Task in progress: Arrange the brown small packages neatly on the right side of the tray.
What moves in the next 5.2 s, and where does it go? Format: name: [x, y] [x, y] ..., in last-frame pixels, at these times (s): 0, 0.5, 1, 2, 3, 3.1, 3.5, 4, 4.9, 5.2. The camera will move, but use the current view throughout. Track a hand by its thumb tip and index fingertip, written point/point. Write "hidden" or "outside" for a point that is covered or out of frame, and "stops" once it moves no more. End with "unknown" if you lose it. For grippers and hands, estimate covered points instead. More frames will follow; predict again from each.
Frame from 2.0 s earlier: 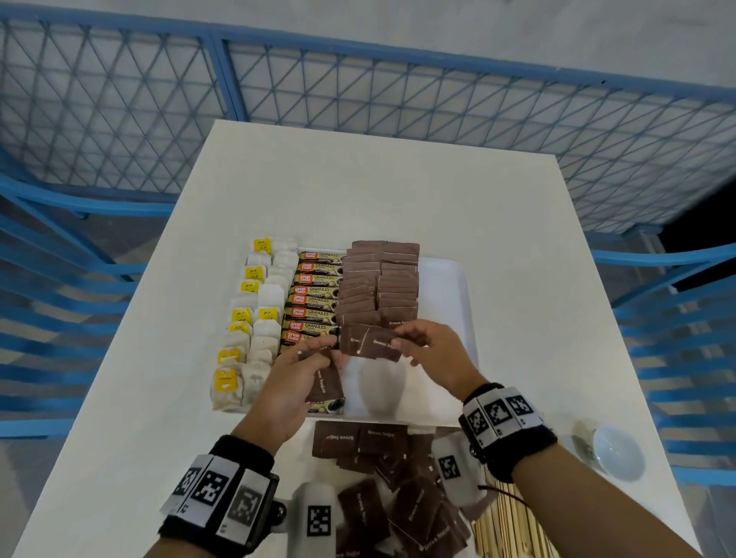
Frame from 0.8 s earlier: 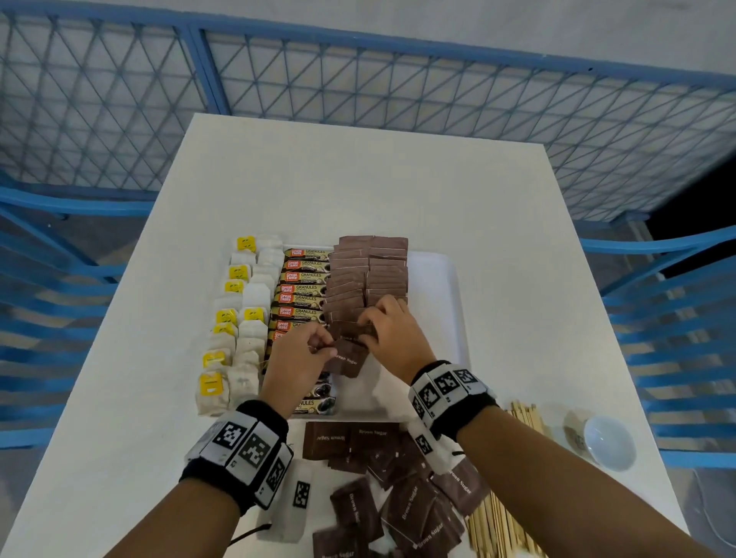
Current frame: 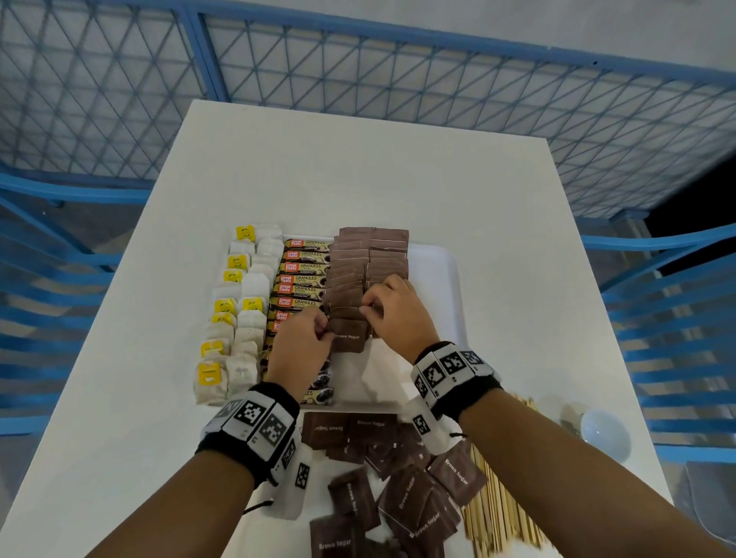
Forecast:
bunch of brown sugar packets: [348, 433] [360, 437] [350, 430] [326, 454] [290, 439] [302, 448] [301, 456] [303, 451] [304, 440] [305, 442]
brown sugar packet: hidden hidden hidden hidden [333, 467] [321, 468] [313, 462] [313, 462] hidden hidden
few brown sugar packets: hidden hidden hidden hidden hidden hidden [399, 495] [399, 495] [390, 478] [391, 462]
left hand: [331, 331]/[327, 325] [343, 420]/[344, 414] [338, 494]/[333, 461] [346, 459]/[355, 443] [298, 445]/[314, 411] [316, 443]/[328, 415] [317, 467]/[325, 423] [315, 462]/[322, 426] [325, 461]/[324, 419] [320, 459]/[323, 423]
right hand: [363, 305]/[366, 302] [380, 427]/[376, 414] [389, 489]/[383, 465] [346, 447]/[357, 443] [335, 464]/[341, 444] [324, 462]/[341, 444] [329, 487]/[344, 467] [359, 549]/[361, 525] [373, 450]/[389, 427] [380, 460]/[402, 414]

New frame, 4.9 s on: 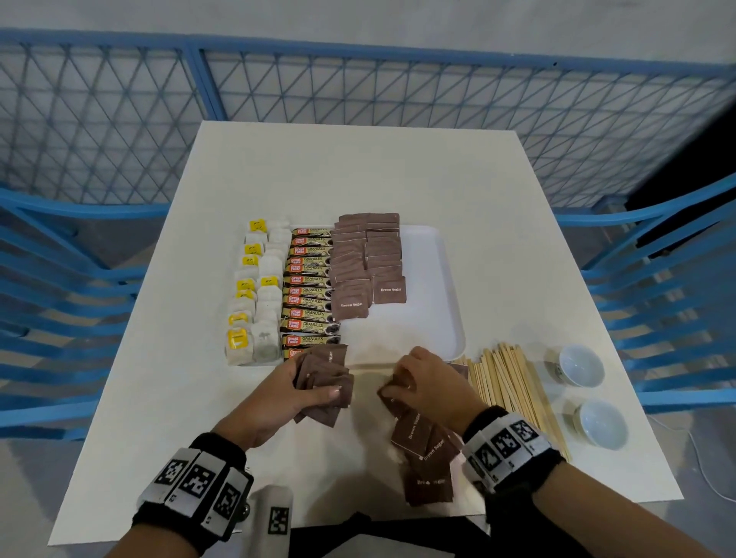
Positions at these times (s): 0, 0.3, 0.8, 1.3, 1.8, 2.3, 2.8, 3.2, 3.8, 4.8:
bunch of brown sugar packets: [323, 383] [324, 386] [321, 373] [332, 368] [334, 371] [339, 377] [338, 375] [337, 377] [355, 357] [305, 346]
few brown sugar packets: [397, 396] [398, 391] [374, 351] [348, 366] [347, 369] [354, 374] [354, 372] [353, 373] hidden hidden
few brown sugar packets: hidden hidden hidden hidden [410, 428] [410, 428] [410, 428] [405, 431] [401, 350] hidden
brown sugar packet: hidden hidden hidden hidden hidden hidden hidden hidden [410, 341] [393, 300]
left hand: [342, 393]/[338, 362] [337, 394]/[338, 366] [341, 382]/[336, 349] [350, 373]/[342, 338] [347, 377]/[343, 342] [350, 382]/[348, 348] [348, 380]/[348, 343] [347, 382]/[346, 347] [376, 350]/[369, 326] [324, 347]/[307, 316]
right hand: [382, 385]/[394, 371] [389, 399]/[405, 363] [371, 357]/[374, 342] [371, 357]/[363, 358] [442, 379]/[452, 357] [442, 363]/[445, 359] [439, 387]/[441, 370] [414, 447]/[408, 405] [402, 348]/[401, 340] [407, 301]/[404, 296]

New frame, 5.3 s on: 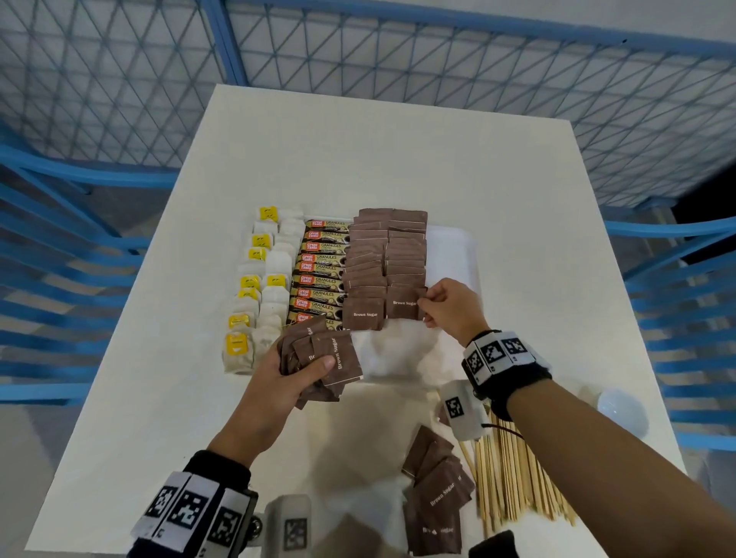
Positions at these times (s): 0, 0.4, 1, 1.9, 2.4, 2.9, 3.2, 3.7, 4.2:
bunch of brown sugar packets: [317, 360] [322, 355] [320, 358] [304, 365] [291, 374] [294, 373] [292, 370] [287, 369] [299, 367]
brown sugar packet: [337, 357] [343, 349] [345, 357] [362, 355] [381, 320] [372, 319] stops
brown sugar packet: hidden hidden hidden hidden [337, 347] [337, 347] [333, 347] [339, 345] [411, 330]
left hand: [329, 363]/[326, 326] [333, 356]/[330, 317] [344, 355]/[331, 316] [327, 377]/[320, 334] [306, 380]/[309, 353] [314, 379]/[309, 350] [315, 377]/[309, 344] [308, 373]/[301, 343] [313, 373]/[316, 348]
right hand: [423, 300]/[427, 298] [392, 297]/[402, 299] [354, 355]/[357, 341] [371, 359]/[373, 354] [389, 325]/[392, 323] [369, 323]/[382, 302] [336, 347]/[332, 309] [342, 340]/[338, 327] [406, 326]/[404, 292]

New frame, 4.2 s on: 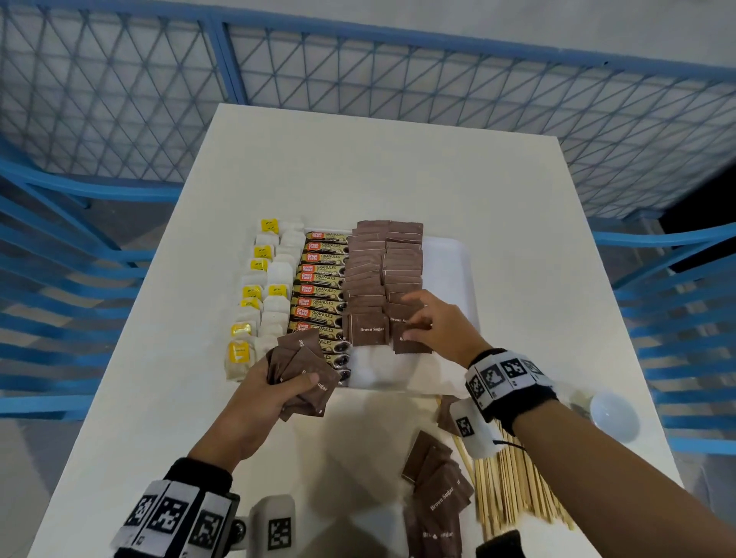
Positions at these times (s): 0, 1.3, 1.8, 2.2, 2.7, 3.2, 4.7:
bunch of brown sugar packets: [301, 373] [308, 369] [314, 362] [313, 368] [302, 364] [318, 360] [318, 381]
brown sugar packet: hidden [318, 373] [333, 355] [362, 339] [367, 334] hidden [366, 342]
brown sugar packet: hidden hidden hidden hidden [304, 346] [321, 339] [406, 344]
left hand: [315, 378]/[318, 355] [328, 374]/[323, 350] [339, 363]/[336, 339] [336, 378]/[331, 349] [326, 373]/[319, 341] [341, 363]/[340, 340] [338, 381]/[335, 360]
right hand: [404, 333]/[402, 301] [369, 349]/[376, 334] [343, 364]/[344, 358] [371, 347]/[368, 342] [373, 330]/[378, 321] [339, 337]/[348, 343] [414, 352]/[418, 355]

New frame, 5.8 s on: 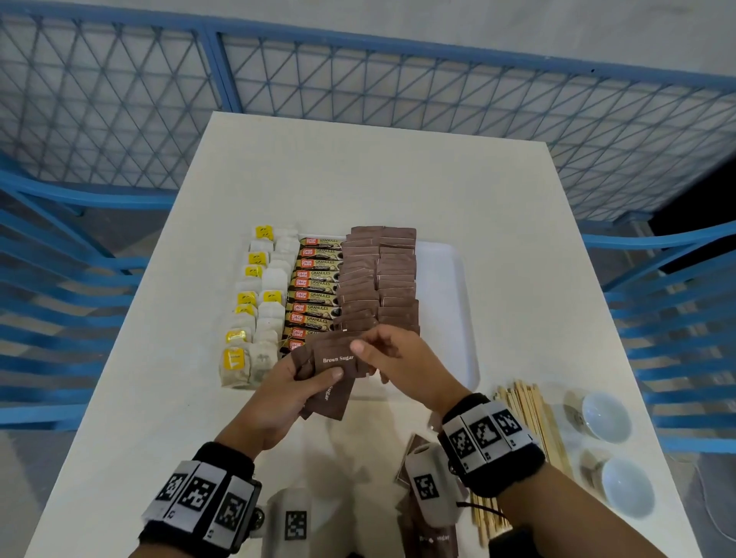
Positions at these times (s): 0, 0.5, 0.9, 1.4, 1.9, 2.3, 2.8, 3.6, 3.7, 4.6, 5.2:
bunch of brown sugar packets: [324, 375] [302, 369] [296, 364] [291, 362] [303, 359] [290, 359] [288, 362] [309, 370] [308, 375] [290, 367] [301, 366]
brown sugar packet: [337, 358] [368, 350] [360, 353] [362, 353] hidden hidden hidden hidden hidden hidden hidden
brown sugar packet: hidden [316, 381] [314, 371] [310, 369] [326, 365] [363, 348] [363, 363] hidden hidden hidden hidden
brown sugar packet: hidden hidden hidden hidden hidden [297, 342] [294, 344] [322, 352] [324, 355] [365, 370] [359, 367]
left hand: [344, 372]/[344, 343] [309, 374]/[316, 346] [307, 365]/[310, 338] [303, 363]/[305, 338] [319, 358]/[319, 333] [304, 352]/[310, 339] [301, 354]/[308, 341] [318, 372]/[326, 347] [317, 377]/[329, 351] [300, 359]/[308, 334] [311, 368]/[319, 337]
right hand: [351, 345]/[354, 350] [379, 351]/[380, 348] [370, 354]/[381, 355] [369, 353]/[380, 355] [339, 339]/[344, 350] [371, 350]/[371, 341] [369, 357]/[370, 352] [334, 354]/[327, 320] [339, 360]/[324, 321] [374, 372]/[383, 369] [369, 370]/[380, 364]

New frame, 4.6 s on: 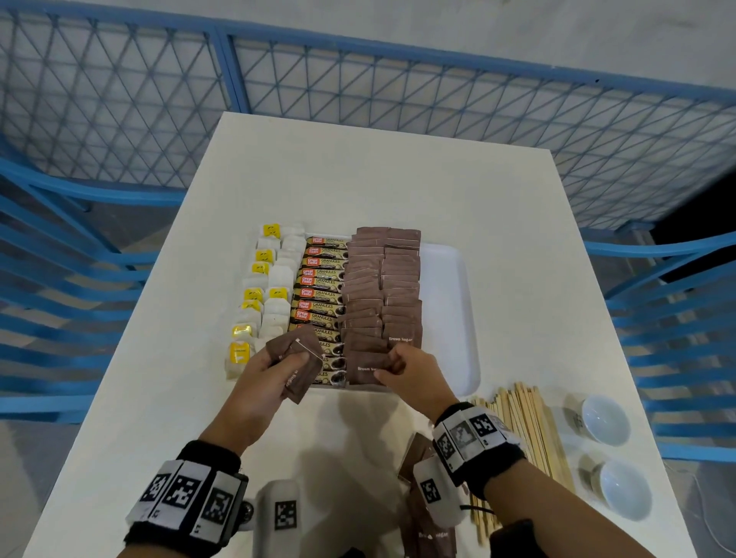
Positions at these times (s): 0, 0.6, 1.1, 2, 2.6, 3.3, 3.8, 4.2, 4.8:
bunch of brown sugar packets: [296, 361] [306, 361] [312, 363] [307, 357] [313, 360] hidden hidden hidden hidden
brown sugar packet: hidden [316, 371] [333, 368] [363, 352] [365, 373] [375, 373] stops
brown sugar packet: hidden hidden [306, 353] [306, 350] [312, 350] [391, 347] [404, 344] [403, 347] hidden
brown sugar packet: hidden hidden hidden hidden hidden [335, 377] [330, 373] [349, 366] [388, 371]
left hand: [305, 354]/[314, 330] [316, 363]/[324, 333] [332, 356]/[335, 335] [322, 353]/[330, 347] [319, 354]/[333, 350] [348, 359]/[354, 357] [331, 366]/[346, 361] [346, 353]/[353, 347] [358, 375]/[364, 369]
right hand: [377, 370]/[386, 367] [372, 368]/[384, 362] [340, 366]/[348, 362] [373, 354]/[368, 346] [368, 373]/[374, 361] [404, 349]/[403, 348] [415, 343]/[418, 342] [400, 333]/[407, 329] [404, 366]/[407, 361]

